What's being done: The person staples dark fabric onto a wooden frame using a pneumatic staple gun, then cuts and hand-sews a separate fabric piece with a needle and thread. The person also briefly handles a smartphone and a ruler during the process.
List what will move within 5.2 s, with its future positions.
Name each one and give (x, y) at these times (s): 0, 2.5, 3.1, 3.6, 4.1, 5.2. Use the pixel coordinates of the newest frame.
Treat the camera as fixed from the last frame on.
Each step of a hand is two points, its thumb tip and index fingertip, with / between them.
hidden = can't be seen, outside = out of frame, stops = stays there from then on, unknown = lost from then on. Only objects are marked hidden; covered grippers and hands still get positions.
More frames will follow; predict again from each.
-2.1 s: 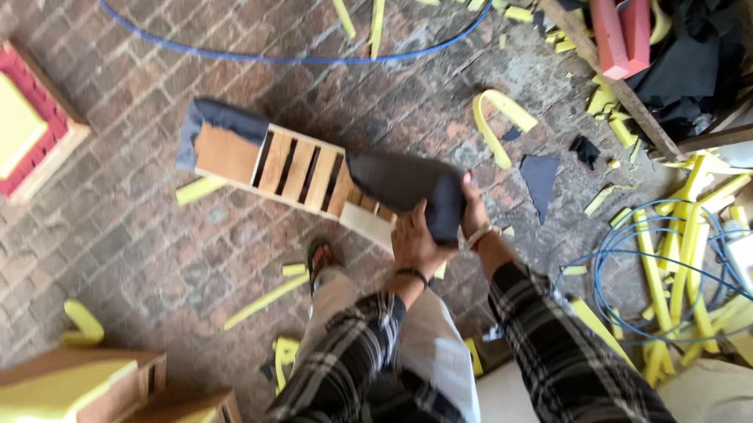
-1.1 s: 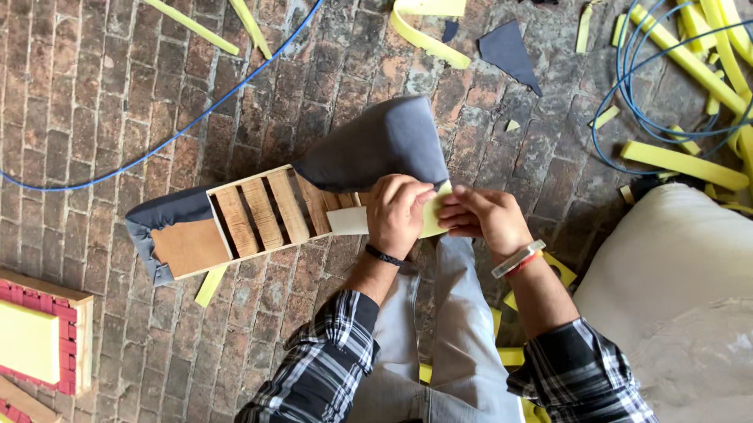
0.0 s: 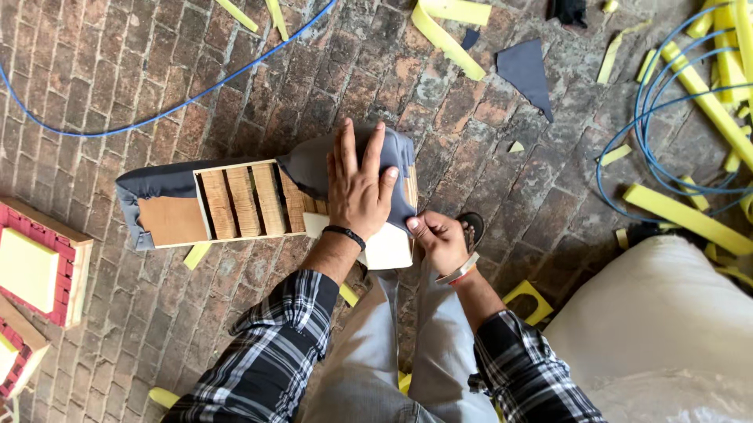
blue pneumatic staple gun: hidden outside (416, 174) (409, 162) (411, 168) (437, 179)
left hand: (393, 166)/(378, 124) (375, 214)/(362, 199) (382, 213)/(385, 213) (390, 211)/(387, 216) (383, 187)/(344, 166) (389, 204)/(344, 171)
right hand: (411, 223)/(415, 237) outside (394, 197)/(398, 196) (390, 196)/(394, 188) (393, 207)/(393, 194) (452, 204)/(449, 186)

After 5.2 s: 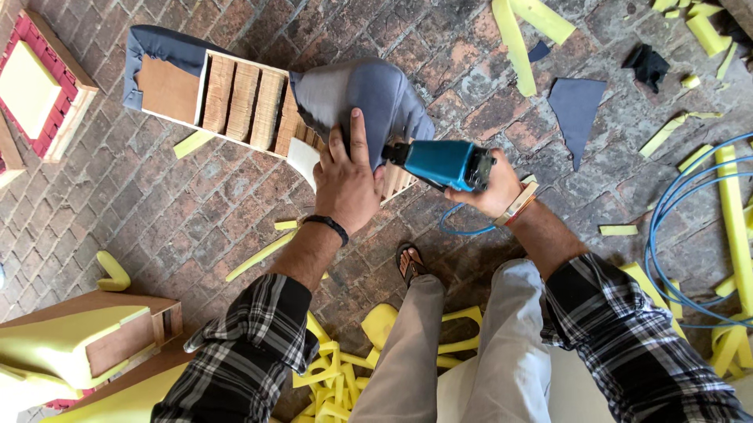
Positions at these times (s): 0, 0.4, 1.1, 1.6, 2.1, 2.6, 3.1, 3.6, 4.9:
wooden frame partly covered in dark fabric: (288, 118) (287, 117) (287, 116) (287, 116) (290, 112) (290, 110) (285, 109) (285, 109) (258, 110)
blue pneumatic staple gun: (441, 165) (442, 177) (447, 168) (460, 141) (488, 195) (497, 261) (544, 261) outside outside
left hand: (383, 169)/(351, 112) (381, 175)/(353, 114) (381, 175)/(352, 115) (382, 177)/(353, 117) (390, 168)/(364, 110) (397, 207)/(400, 151) (376, 280)/(381, 247) (397, 160)/(395, 136) (362, 161)/(351, 160)
right hand: (445, 197)/(450, 177) (444, 205)/(451, 193) (438, 198)/(441, 157) (445, 177)/(443, 135) (474, 227)/(480, 197) (522, 271)/(544, 220) (549, 249)/(589, 223) outside (379, 80)/(343, 64)

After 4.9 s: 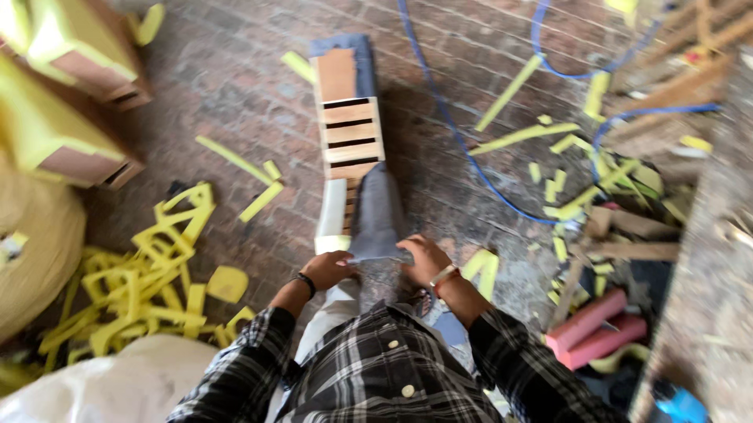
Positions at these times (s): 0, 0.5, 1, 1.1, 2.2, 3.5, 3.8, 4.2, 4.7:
wooden frame partly covered in dark fabric: (354, 167) (363, 166) (357, 156) (353, 148) (270, 23) (276, 49) stops
left hand: (353, 269)/(350, 256) (273, 269)/(278, 261) (257, 247)/(262, 241) (252, 242)/(259, 236) (150, 181)/(156, 182) (248, 85)/(256, 86) (338, 86)/(347, 86) (419, 107)/(429, 111) (510, 55)/(515, 63)
right hand: (398, 266)/(399, 241) (358, 265)/(349, 230) (351, 249)/(340, 212) (344, 235)/(332, 200) (129, 8)/outside (317, 84)/(333, 80) (399, 103)/(413, 102) (454, 146)/(468, 144) (588, 109)/(598, 100)

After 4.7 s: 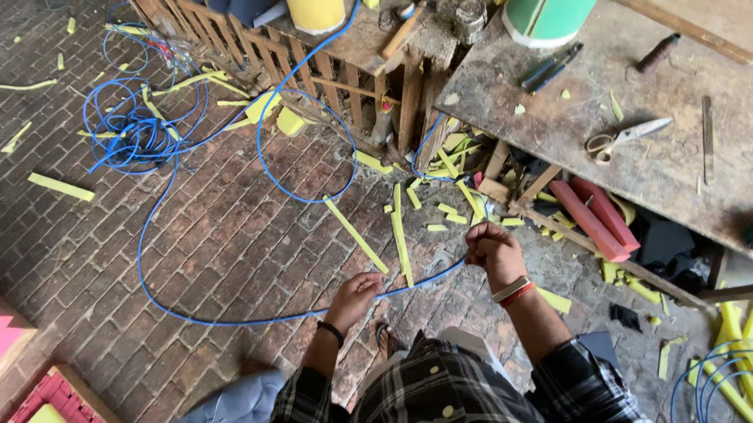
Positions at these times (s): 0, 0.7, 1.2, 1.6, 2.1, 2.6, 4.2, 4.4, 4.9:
yellow foam-wrapped container: (318, 12) (318, 12) (318, 12) (327, 13) outside outside outside stops
dark tufted fabric piece with chalk marks: (241, 8) (241, 8) (241, 8) (241, 8) (241, 8) outside outside outside outside
left hand: (379, 286)/(382, 277) (357, 125)/(357, 124) (312, 91)/(314, 91) (276, 65)/(281, 67) (280, 41)/(283, 45) (291, 36)/(294, 40) (252, 44)/(257, 42) (247, 38)/(251, 36) (197, 23)/(206, 4)
right hand: (479, 249)/(471, 239) (425, 106)/(425, 95) (345, 53)/(349, 36) (321, 42)/(330, 22) (381, 1)/outside (388, 2)/outside outside outside (241, 56)/(250, 31)

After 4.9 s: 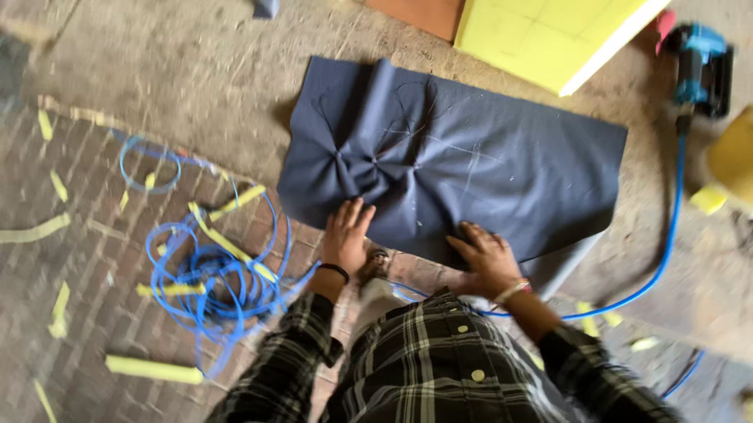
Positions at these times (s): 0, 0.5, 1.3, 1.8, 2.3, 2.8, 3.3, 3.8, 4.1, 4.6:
dark tufted fabric piece with chalk marks: (447, 170) (454, 181) (456, 201) (458, 200) (457, 203) (466, 203) (461, 208) (463, 212) (467, 212) (464, 206)
left hand: (361, 238)/(371, 208) (337, 233)/(347, 235) (355, 250)/(363, 244) (347, 209)/(354, 200) (370, 201)/(375, 195) (385, 202)/(402, 183) (382, 219)/(378, 216) (393, 202)/(387, 201) (390, 212)/(385, 209) (389, 237)/(386, 222)
right hand: (457, 288)/(452, 235) (527, 273)/(513, 259) (501, 298)/(497, 280) (520, 298)/(505, 280) (479, 293)/(486, 265) (401, 281)/(413, 243) (402, 277)/(411, 242) (407, 280)/(426, 251) (431, 282)/(460, 250) (465, 270)/(466, 259)

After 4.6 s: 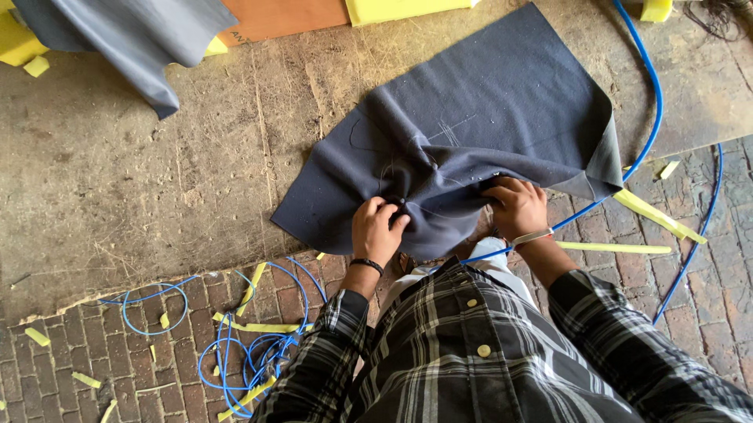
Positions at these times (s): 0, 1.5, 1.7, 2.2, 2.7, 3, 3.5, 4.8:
dark tufted fabric piece with chalk marks: (453, 147) (464, 164) (470, 168) (451, 148) (390, 127) (389, 123) (403, 107) (464, 124)
left hand: (406, 218)/(395, 207) (412, 183)/(395, 165) (427, 170)/(391, 146) (363, 67)/(353, 65) (345, 197)/(343, 191) (294, 169)/(312, 163) (295, 164)/(292, 165) (566, 150)/(564, 141)
right hand: (491, 202)/(484, 192) (478, 228)/(475, 217) (488, 239)/(486, 234) (559, 135)/(547, 102) (444, 132)/(446, 95) (446, 208)/(433, 166) (579, 92)/(583, 86) (721, 158)/(733, 144)

